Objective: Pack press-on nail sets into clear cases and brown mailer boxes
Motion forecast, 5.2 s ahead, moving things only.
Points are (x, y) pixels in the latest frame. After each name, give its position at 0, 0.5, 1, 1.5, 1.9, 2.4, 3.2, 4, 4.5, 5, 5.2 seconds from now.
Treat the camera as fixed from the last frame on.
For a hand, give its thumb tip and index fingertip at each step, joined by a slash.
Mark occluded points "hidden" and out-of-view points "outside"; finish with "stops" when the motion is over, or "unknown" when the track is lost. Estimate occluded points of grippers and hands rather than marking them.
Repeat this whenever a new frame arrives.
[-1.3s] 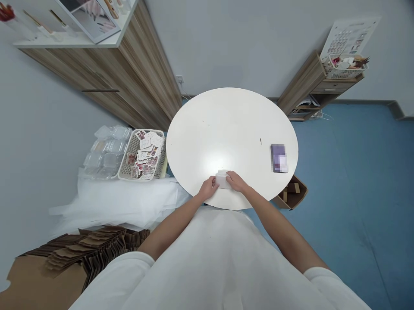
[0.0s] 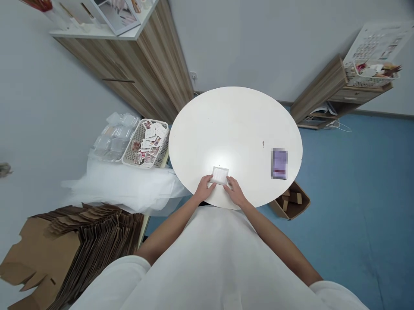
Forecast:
nail case wrapped in white foam: (220, 176) (217, 173) (188, 150) (179, 143) stops
brown cardboard mailer box: (40, 258) (40, 258) (40, 258) (40, 258) (40, 258) (40, 258) (40, 258) (80, 239) (77, 242) (59, 239) (70, 231)
left hand: (215, 183)/(213, 176) (211, 179)/(209, 174) (185, 161)/(183, 155) (178, 153)/(175, 144) (178, 153)/(174, 144) (177, 156)/(172, 148) (130, 217)/(131, 206) (49, 291)/(43, 284) (52, 296)/(44, 283) outside (20, 304)/outside
right hand: (225, 185)/(227, 176) (219, 179)/(222, 172) (188, 158)/(191, 151) (179, 152)/(183, 145) (180, 152)/(183, 145) (185, 163)/(187, 155) (160, 198)/(160, 197) (63, 238)/(46, 233) (50, 244)/(50, 243) (45, 243)/(44, 233) (55, 237)/(55, 228)

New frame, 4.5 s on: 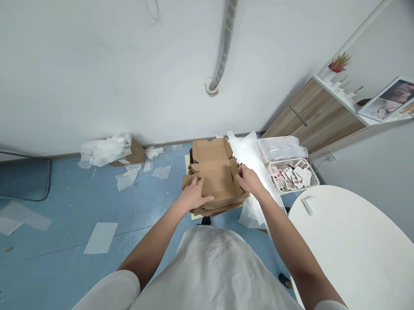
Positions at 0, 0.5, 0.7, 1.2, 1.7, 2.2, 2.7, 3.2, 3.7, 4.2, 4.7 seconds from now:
brown cardboard mailer box: (214, 171) (223, 166) (225, 167) (234, 177) (268, 203) (327, 260) (333, 285) (326, 276) (326, 274) (322, 269) (316, 266)
left hand: (214, 199)/(204, 179) (206, 177)/(187, 155) (200, 179)/(195, 161) (209, 177)/(211, 169) (250, 193)/(248, 179) (317, 264)/(319, 270) (318, 271)/(316, 278) (313, 269)/(309, 272) (315, 278)/(343, 276) (315, 282)/(340, 275) (304, 256)/(305, 239)
right hand: (239, 175)/(239, 174) (261, 185)/(268, 182) (264, 187)/(271, 184) (262, 178)/(268, 164) (309, 213)/(306, 204) (395, 307)/(387, 291) outside outside outside (325, 305)/(349, 293) (323, 302)/(347, 290)

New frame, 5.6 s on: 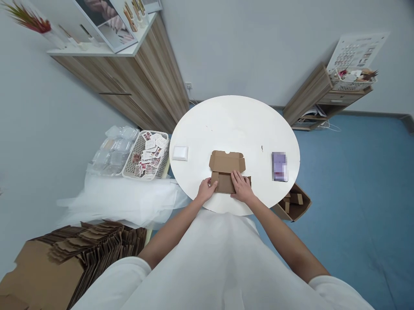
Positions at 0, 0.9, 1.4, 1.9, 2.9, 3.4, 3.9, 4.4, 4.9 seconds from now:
brown cardboard mailer box: (226, 174) (225, 176) (225, 174) (228, 172) (226, 173) (226, 172) (228, 172) (229, 167) (230, 164)
left hand: (216, 182)/(213, 179) (209, 186)/(209, 184) (218, 197)/(214, 172) (220, 195)/(215, 171) (221, 196)/(216, 172) (221, 196)/(216, 172) (222, 193)/(214, 174) (215, 185)/(214, 178) (217, 183)/(216, 175)

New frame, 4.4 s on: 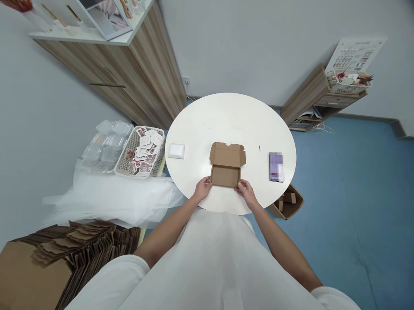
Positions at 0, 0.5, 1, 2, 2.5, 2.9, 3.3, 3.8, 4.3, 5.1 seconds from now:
nail case wrapped in white foam: (177, 151) (177, 151) (177, 151) (171, 148) (171, 148) (186, 155) (227, 164) (233, 169) (229, 170) (228, 172)
left hand: (212, 184)/(211, 178) (214, 183)/(212, 174) (217, 184)/(212, 175) (172, 153)/(168, 148) (174, 157)/(172, 151) (186, 165)/(184, 157) (220, 173)/(217, 163) (223, 176)/(224, 168) (223, 181)/(226, 171) (216, 177)/(216, 175)
right hand: (240, 183)/(240, 180) (240, 182)/(240, 177) (244, 183)/(246, 177) (184, 156)/(188, 153) (183, 158)/(182, 154) (198, 166)/(196, 161) (232, 175)/(230, 171) (233, 180)/(232, 173) (231, 182)/(232, 174) (241, 179)/(242, 174)

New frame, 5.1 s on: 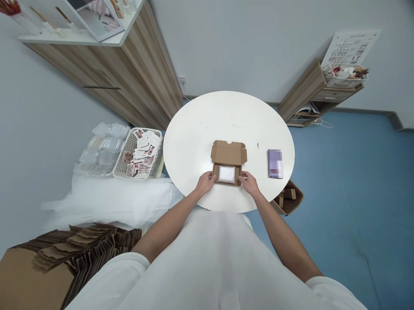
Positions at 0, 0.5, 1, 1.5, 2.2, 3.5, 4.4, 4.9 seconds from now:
brown cardboard mailer box: (228, 164) (227, 163) (228, 158) (226, 165) (227, 169) (226, 173) stops
left hand: (215, 176)/(215, 174) (203, 147)/(208, 154) (204, 145)/(213, 148) (201, 150)/(214, 152) (219, 169)/(217, 164) (213, 180)/(211, 171) (211, 177)/(212, 170) (212, 176)/(212, 167)
right hand: (240, 177)/(241, 172) (254, 152)/(244, 157) (252, 148)/(243, 148) (248, 157)/(242, 155) (240, 170)/(238, 164) (237, 187)/(242, 177) (240, 180)/(238, 173) (241, 173)/(237, 173)

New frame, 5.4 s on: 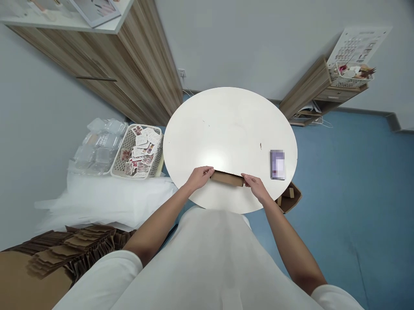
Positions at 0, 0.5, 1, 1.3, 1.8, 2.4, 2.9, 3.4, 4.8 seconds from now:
brown cardboard mailer box: (227, 178) (227, 179) (226, 178) (224, 181) (221, 180) (221, 185) (222, 186) (271, 200) hidden
left hand: (213, 171)/(214, 171) (212, 170)/(214, 171) (212, 173)/(211, 171) (212, 178)/(211, 174) (213, 187)/(206, 176) (213, 190)/(209, 180) (214, 189)/(211, 176) (267, 195)/(257, 184) (269, 206)/(262, 196)
right hand: (246, 176)/(240, 177) (245, 177)/(240, 175) (243, 180)/(240, 175) (241, 182)/(239, 176) (232, 187)/(236, 179) (231, 192)/(237, 185) (232, 192)/(237, 184) (284, 204)/(285, 196) (297, 207)/(296, 197)

